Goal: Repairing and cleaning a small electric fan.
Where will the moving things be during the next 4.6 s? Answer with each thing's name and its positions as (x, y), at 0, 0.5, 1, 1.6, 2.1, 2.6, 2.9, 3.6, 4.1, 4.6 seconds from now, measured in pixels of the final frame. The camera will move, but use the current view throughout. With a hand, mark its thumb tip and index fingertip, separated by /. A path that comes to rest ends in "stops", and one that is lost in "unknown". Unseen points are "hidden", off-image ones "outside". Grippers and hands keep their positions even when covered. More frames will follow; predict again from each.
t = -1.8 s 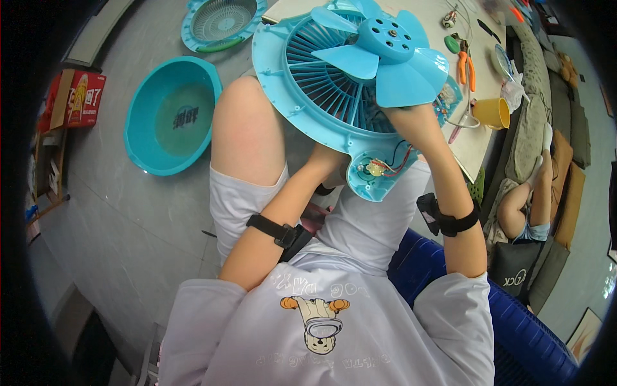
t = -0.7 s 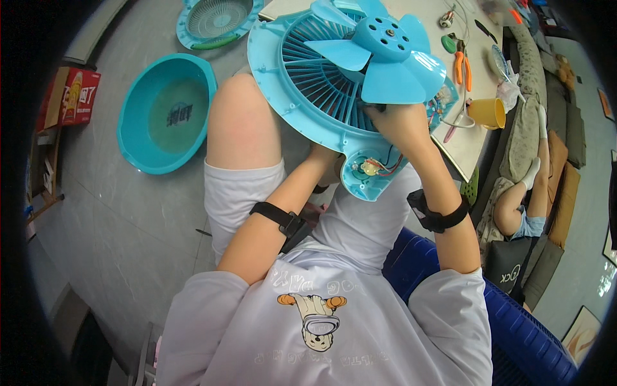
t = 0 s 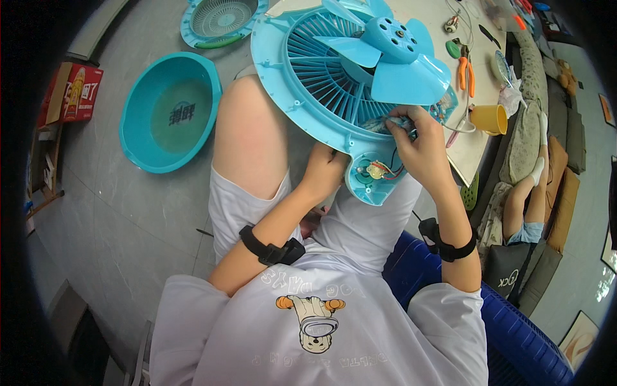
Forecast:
small blue-gray cloth: (395, 124) (384, 120) (392, 116) (376, 116) (381, 115) (377, 112) (375, 112) (370, 110) (369, 117) (374, 120)
left hand: (349, 146)/(356, 142) (345, 149)/(353, 144) (351, 152)/(355, 139) (344, 147)/(347, 143) (345, 134)/(350, 136) (344, 120)/(353, 123) (334, 115)/(349, 116) (319, 107)/(341, 103) (343, 123)/(349, 124) (354, 130)/(357, 129)
right hand: (393, 122)/(396, 110) (381, 122)/(381, 110) (383, 115)/(382, 102) (369, 118)/(373, 107) (375, 120)/(375, 110) (370, 117)/(369, 106) (367, 118)/(369, 106) (362, 113)/(368, 104) (374, 107)/(380, 101) (375, 105)/(378, 98)

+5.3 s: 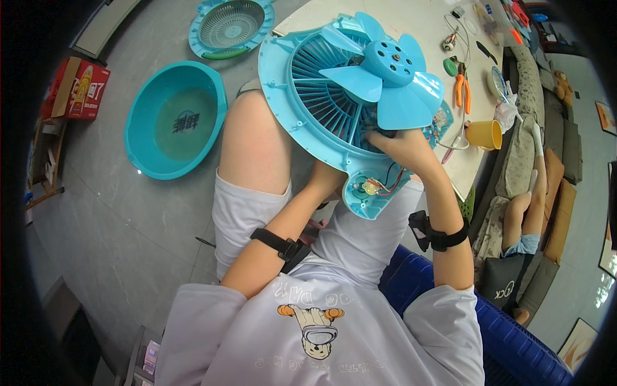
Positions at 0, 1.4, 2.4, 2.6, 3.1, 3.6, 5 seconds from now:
small blue-gray cloth: (378, 134) hidden (391, 139) (384, 140) (385, 138) (377, 136) (371, 129)
left hand: (353, 150)/(346, 135) (362, 156)/(363, 151) (351, 165)/(360, 153) (349, 168)/(359, 157) (351, 166)/(357, 154) (353, 177)/(353, 162) (337, 131)/(354, 134)
right hand: (371, 129)/(379, 109) (385, 112)/(387, 106) (380, 139)/(385, 127) (376, 141)/(380, 128) (375, 138)/(379, 127) (372, 138)/(379, 124) (365, 134)/(366, 125)

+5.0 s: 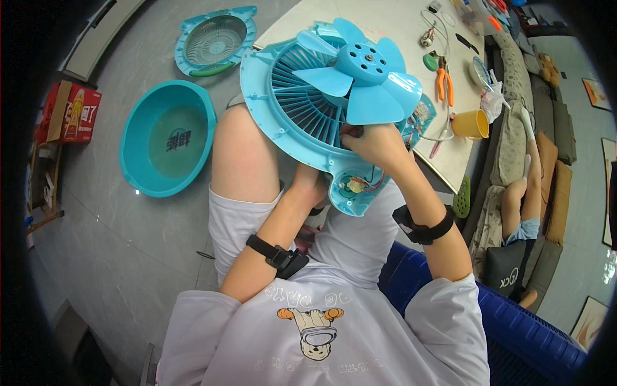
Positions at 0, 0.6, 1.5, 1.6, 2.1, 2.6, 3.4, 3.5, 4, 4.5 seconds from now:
small blue-gray cloth: (353, 131) (360, 131) (352, 134) hidden hidden hidden (366, 135) (360, 136) (365, 140) (366, 139)
left hand: (321, 136)/(338, 138) (318, 137)/(335, 138) (341, 144)/(331, 123) (340, 146)/(327, 123) (332, 143)/(328, 129) (329, 144)/(319, 127) (333, 158)/(337, 150) (330, 154)/(329, 143) (324, 155)/(331, 154) (342, 169)/(346, 158)
right hand: (347, 137)/(348, 127) (351, 129)/(357, 120) (352, 127)/(357, 116) (355, 119)/(357, 111) (350, 119)/(353, 111) (354, 114)/(354, 112) (364, 125)/(368, 119) (361, 120)/(367, 114) (357, 135)/(359, 128) (355, 140)/(354, 135)

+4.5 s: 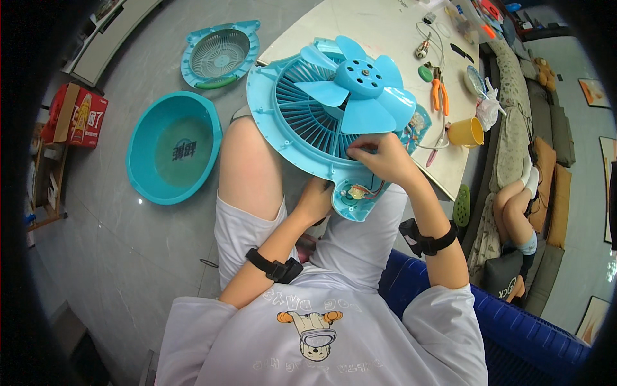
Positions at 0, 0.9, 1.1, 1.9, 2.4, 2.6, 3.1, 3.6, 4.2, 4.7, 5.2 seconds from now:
small blue-gray cloth: (364, 150) (350, 144) (352, 143) (352, 143) (361, 148) (358, 149) (369, 140) (362, 142) hidden hidden hidden
left hand: (342, 179)/(346, 168) (333, 151)/(343, 154) (326, 148)/(335, 149) (319, 145)/(339, 149) (325, 150)/(338, 152) (331, 151)/(343, 155) (323, 149)/(330, 146) (344, 168)/(342, 160) (345, 166)/(344, 158) (342, 168)/(341, 161) (335, 162)/(331, 149)
right hand: (354, 150)/(353, 146) (348, 151)/(347, 143) (348, 151)/(346, 142) (348, 147)/(351, 141) (359, 137)/(359, 128) (359, 144)/(358, 130) (358, 132)/(358, 120) (353, 136)/(355, 126) (356, 126)/(358, 121) (361, 129)/(363, 126) (363, 132)/(367, 126)

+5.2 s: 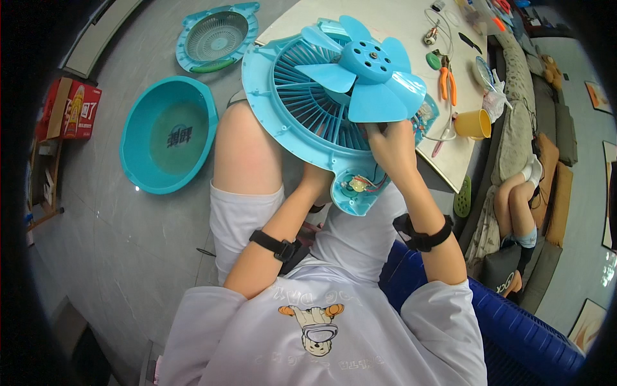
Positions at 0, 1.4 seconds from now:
left hand: (336, 149)/(332, 136) (330, 162)/(337, 151)
right hand: (367, 119)/(371, 113) (360, 139)/(360, 132)

